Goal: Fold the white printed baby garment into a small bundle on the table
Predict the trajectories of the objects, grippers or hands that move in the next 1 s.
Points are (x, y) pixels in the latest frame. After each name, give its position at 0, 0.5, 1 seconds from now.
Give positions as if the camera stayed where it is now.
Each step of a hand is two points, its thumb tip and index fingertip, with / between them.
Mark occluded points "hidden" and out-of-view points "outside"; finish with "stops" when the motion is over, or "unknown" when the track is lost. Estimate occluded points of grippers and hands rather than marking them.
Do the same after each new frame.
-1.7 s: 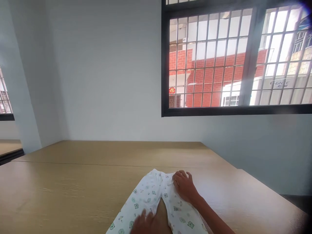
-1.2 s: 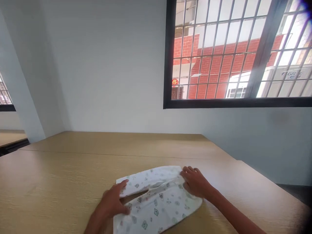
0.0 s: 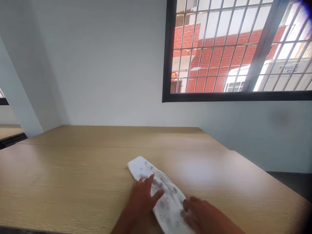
white printed baby pants: (162, 194) (161, 198) (164, 188)
left hand: (164, 193)/(156, 176) (149, 201)/(153, 183) (150, 164)/(150, 157)
right hand: (186, 211)/(186, 214) (170, 198)/(165, 191) (169, 161)/(168, 158)

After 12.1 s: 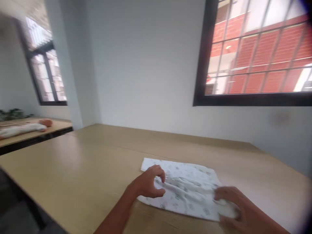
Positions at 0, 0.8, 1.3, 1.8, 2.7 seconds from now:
white printed baby pants: (183, 190) (186, 182) (188, 184) (193, 199) (191, 197)
left hand: (162, 190)/(163, 181) (156, 179)/(158, 181) (155, 192)/(153, 183) (154, 170)/(149, 176) (158, 182)/(154, 165)
right hand: (224, 215)/(218, 200) (241, 204)/(236, 205) (238, 195)/(242, 203) (243, 188)/(246, 201) (250, 204)/(241, 188)

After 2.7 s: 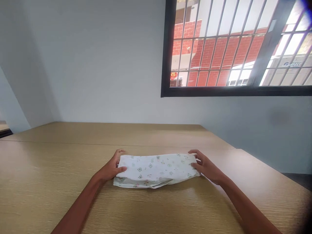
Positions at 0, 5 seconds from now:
white printed baby pants: (157, 170) (159, 208)
left hand: (128, 166)/(126, 153) (130, 172)/(140, 166)

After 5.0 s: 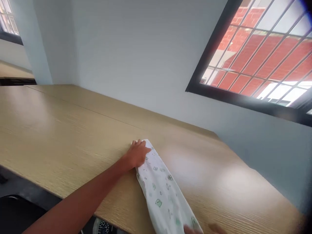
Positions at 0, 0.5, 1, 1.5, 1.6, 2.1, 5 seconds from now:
white printed baby pants: (162, 193) (159, 195) (174, 185) (168, 183) (167, 185) (167, 192) hidden
left hand: (141, 154)/(150, 151) (165, 178)/(167, 160) unknown

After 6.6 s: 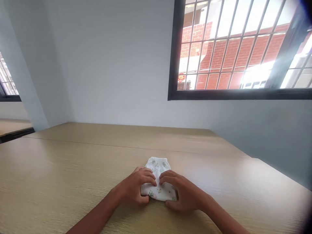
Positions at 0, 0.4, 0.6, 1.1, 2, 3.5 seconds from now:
white printed baby pants: (158, 180) (157, 174) (158, 177) (160, 179) (160, 191) (158, 202)
left hand: (147, 201)/(159, 188) (152, 173)/(152, 179) (154, 176)/(153, 176) (152, 175)/(150, 165) (154, 192)/(158, 175) (155, 193)/(157, 187)
right hand: (172, 205)/(160, 186) (169, 187)/(166, 184) (168, 175)/(167, 177) (172, 173)/(168, 165) (165, 184)/(161, 177) (162, 205)/(160, 186)

